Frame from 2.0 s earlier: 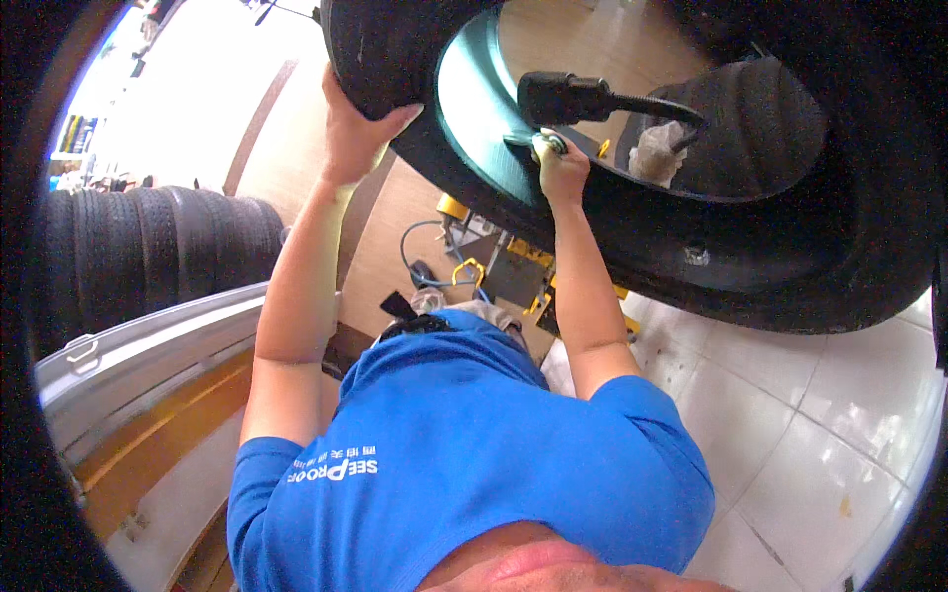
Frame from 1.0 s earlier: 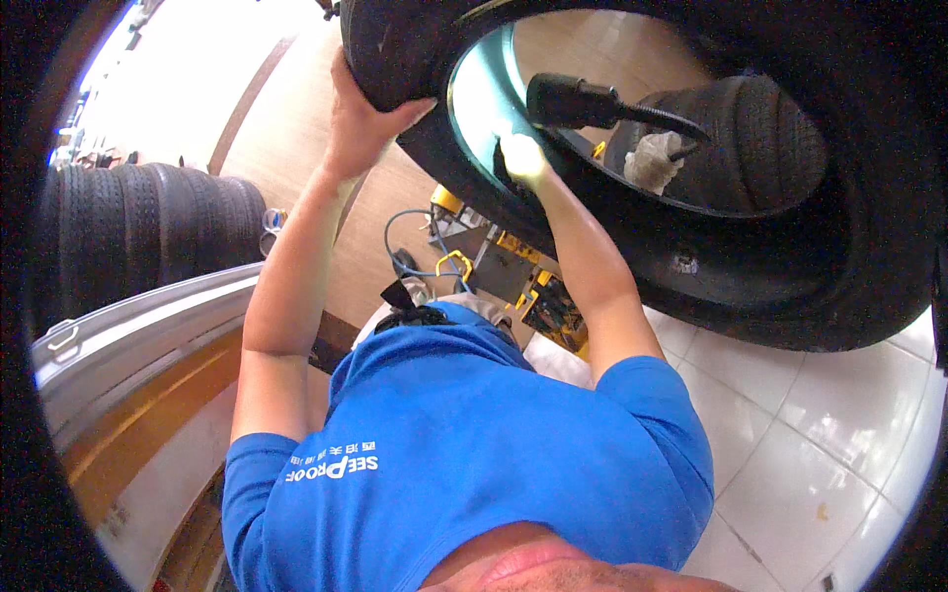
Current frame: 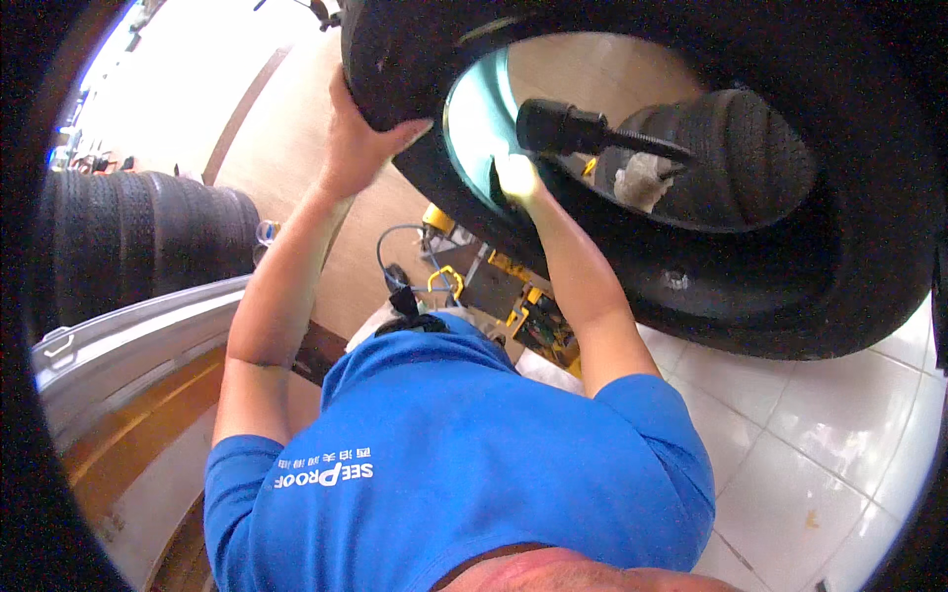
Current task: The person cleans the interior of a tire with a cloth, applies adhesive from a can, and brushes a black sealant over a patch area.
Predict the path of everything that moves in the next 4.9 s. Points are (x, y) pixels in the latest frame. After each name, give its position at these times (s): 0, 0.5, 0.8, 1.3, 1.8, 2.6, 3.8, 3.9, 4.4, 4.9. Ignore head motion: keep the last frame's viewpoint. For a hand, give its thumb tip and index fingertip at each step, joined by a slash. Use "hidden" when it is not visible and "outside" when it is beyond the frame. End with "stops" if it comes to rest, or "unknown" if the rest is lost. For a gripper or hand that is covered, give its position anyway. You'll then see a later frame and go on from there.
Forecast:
black car tire: (659, 266) (658, 268) (654, 264) (658, 265) (652, 258) (641, 258) (648, 264) (641, 272) (638, 258) (642, 249)
black-handled patch roller tool: (507, 170) (509, 172) (507, 163) (502, 150) (516, 164) (521, 177) (528, 182) (523, 171) (484, 170) (487, 178)
left hand: (423, 120)/(345, 62) (421, 123)/(344, 63) (417, 125)/(345, 69) (421, 129)/(347, 69) (419, 135)/(341, 76) (425, 144)/(347, 78) (420, 140)/(346, 79) (424, 138)/(350, 76) (418, 125)/(334, 58) (419, 132)/(339, 67)
right hand: (499, 158)/(494, 155) (493, 146)/(498, 159) (499, 159)/(508, 169) (503, 151)/(509, 160) (519, 156)/(520, 168) (520, 162)/(519, 163) (531, 181)/(527, 174) (521, 186)/(522, 180) (478, 153)/(478, 168) (483, 164)/(477, 163)

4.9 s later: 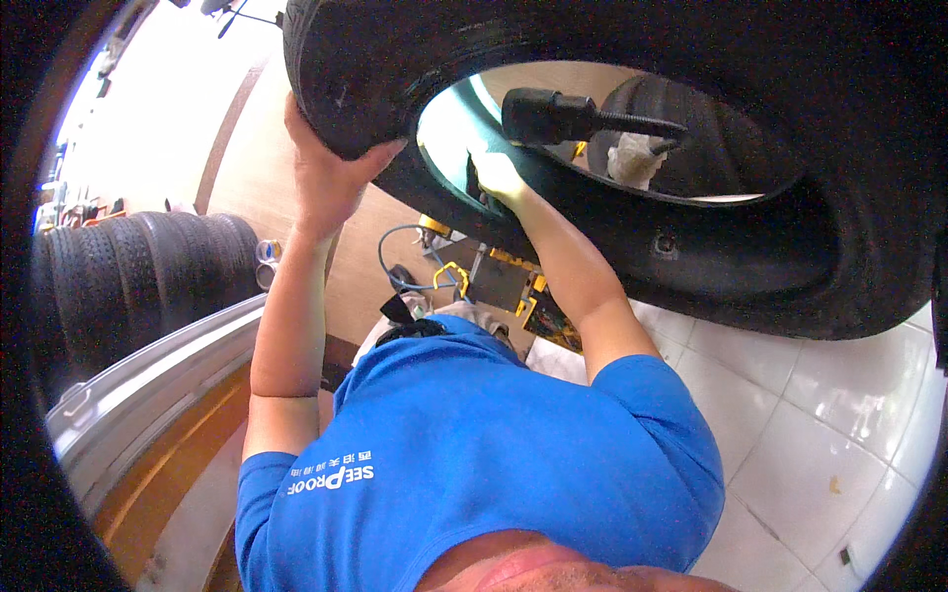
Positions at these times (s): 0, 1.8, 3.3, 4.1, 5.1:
black car tire: (644, 237) (650, 243) (648, 268) (550, 259) (555, 260)
black-handled patch roller tool: (478, 170) (485, 163) (484, 159) (608, 338) (586, 299)
left hand: (397, 143)/(303, 89) (409, 134)/(313, 73) (401, 162)/(309, 113) (390, 174)/(307, 123) (366, 271)/(350, 243)
right hand: (472, 157)/(467, 156) (482, 150)/(478, 137) (468, 162)/(475, 145) (617, 320)/(608, 316) (590, 307)/(595, 307)

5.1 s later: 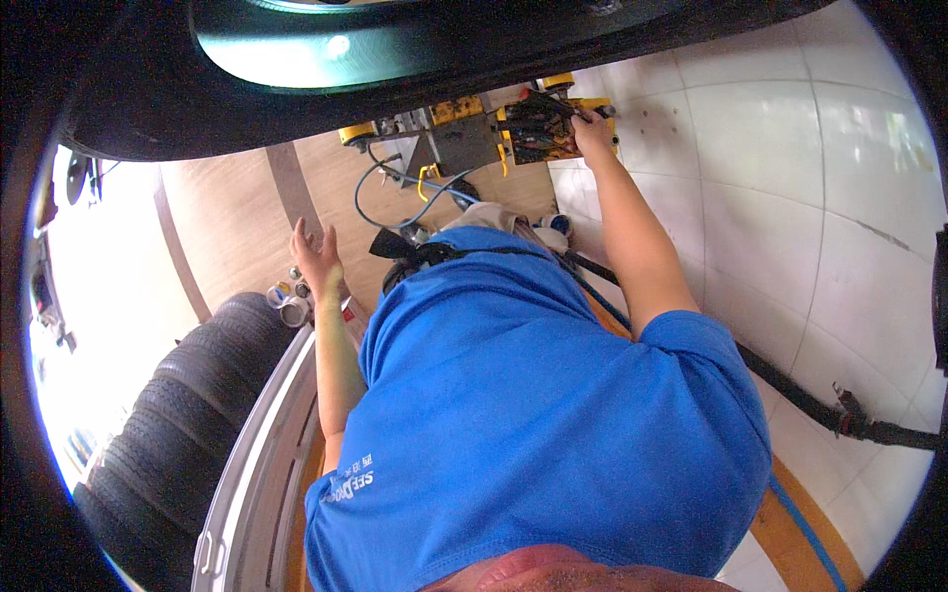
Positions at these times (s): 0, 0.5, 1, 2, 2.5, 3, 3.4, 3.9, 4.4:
small green-handled pick tool: hidden (552, 145) (561, 141) (359, 49) (342, 55) (328, 61) (317, 67) (304, 74) (315, 78)
left hand: (331, 228)/(301, 218) (346, 226)/(329, 212) (342, 220)/(337, 208) (341, 70)/(344, 57) (334, 44)/(308, 57) (306, 54)/(287, 64) (292, 76)/(276, 86) (294, 68)/(279, 76) (301, 79)/(287, 88)
right hand: (572, 115)/(577, 113) (574, 156)/(576, 156) (582, 141)/(588, 139) (376, 48)/(373, 50) (360, 58)/(363, 56) (316, 62)/(317, 62) (307, 88)/(308, 86) (310, 78)/(316, 75) (335, 78)/(339, 78)

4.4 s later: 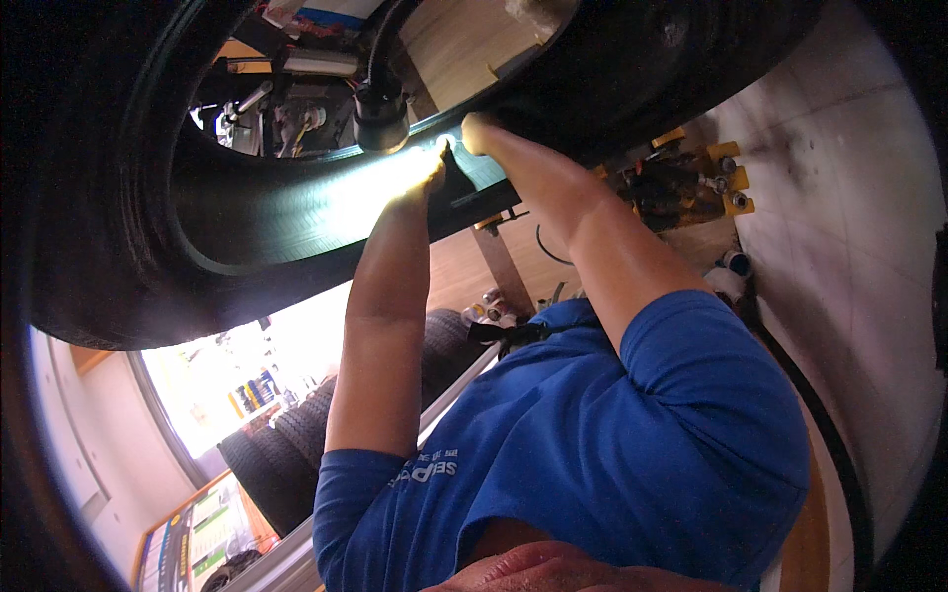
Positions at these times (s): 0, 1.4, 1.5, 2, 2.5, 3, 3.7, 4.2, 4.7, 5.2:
small green-handled pick tool: (458, 141) (449, 133) (457, 126) (468, 114) (467, 128) (465, 133) (453, 110) (461, 103) stops
left hand: (442, 146)/(435, 152) (428, 141)/(415, 142) (445, 130)/(424, 131) (445, 125)/(436, 118) (452, 132)/(442, 122) (441, 143)/(437, 134) (474, 328)/(473, 304) (504, 377)/(501, 361) (509, 372)/(503, 357) (513, 371)/(507, 356)
right hand: (473, 143)/(479, 140) (454, 140)/(462, 135) (465, 129)/(472, 126) (473, 122)/(479, 122) (473, 126)/(476, 126) (472, 133)/(473, 131) (449, 127)/(462, 120) stops

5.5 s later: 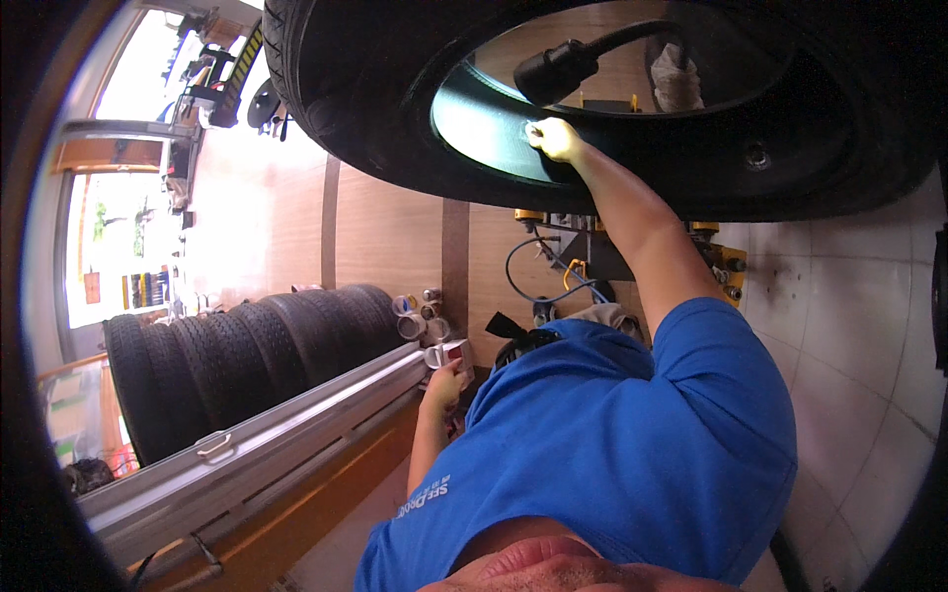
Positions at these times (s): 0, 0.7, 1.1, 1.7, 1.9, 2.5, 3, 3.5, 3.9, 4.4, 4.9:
small green-handled pick tool: (536, 129) (543, 135) (544, 132) hidden hidden hidden hidden hidden (553, 142) (591, 217) (625, 298)
small clear patch film: (529, 132) (534, 133) (532, 133) (510, 138) (537, 132) (531, 132) (531, 134) (533, 134) (547, 145) (473, 291) (475, 294)
left hand: (466, 377)/(459, 361) (474, 386)/(469, 373) (471, 382)/(464, 368) (476, 389)/(469, 374) (470, 385)/(462, 370) (470, 377)/(462, 363) (472, 369)/(465, 353) (477, 374)/(470, 359) (454, 343)/(450, 331) (476, 290)/(482, 272) (475, 293)/(484, 288)
right hand: (527, 140)/(533, 138) (532, 147)/(539, 143) (542, 140)/(538, 130) (510, 142)/(517, 140) (535, 140)/(533, 133) (532, 147)/(530, 134) (532, 145)/(531, 128) (533, 151)/(530, 145) (552, 143)/(554, 141) (485, 299)/(487, 290) (637, 277)/(633, 280)

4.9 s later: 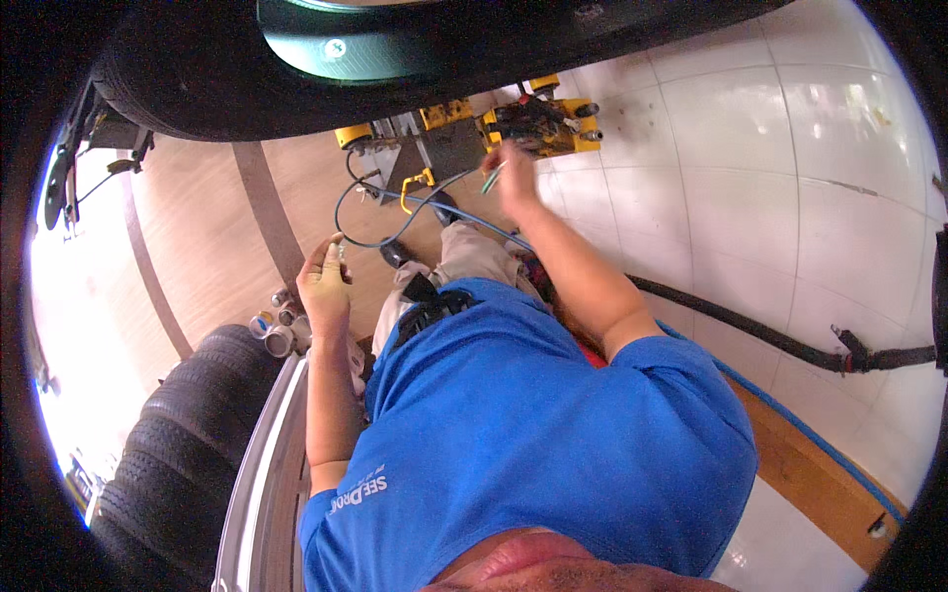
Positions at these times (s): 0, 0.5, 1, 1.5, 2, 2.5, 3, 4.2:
black car tire: (444, 52) (444, 52) (444, 52) (444, 52) (444, 52) (444, 52) (444, 52) (454, 29)
small green-handled pick tool: (492, 178) (524, 141) (532, 147) (532, 147) (532, 147) (532, 147) (532, 147) hidden
small clear patch film: (338, 243) (358, 281) (421, 248) (462, 271) (544, 240) (545, 226) hidden hidden
left hand: (335, 247)/(341, 238) (360, 276)/(362, 279) (412, 248)/(413, 242) (469, 267)/(463, 269) (423, 313)/(420, 314) (400, 313)/(396, 314) (379, 285)/(376, 280) (217, 141)/(156, 140)
right hand: (494, 153)/(489, 159) (548, 129)/(545, 130) (466, 203)/(462, 204) (461, 283)/(459, 275) (543, 237)/(543, 240) (544, 226)/(544, 228) (444, 257)/(445, 265) (754, 6)/outside

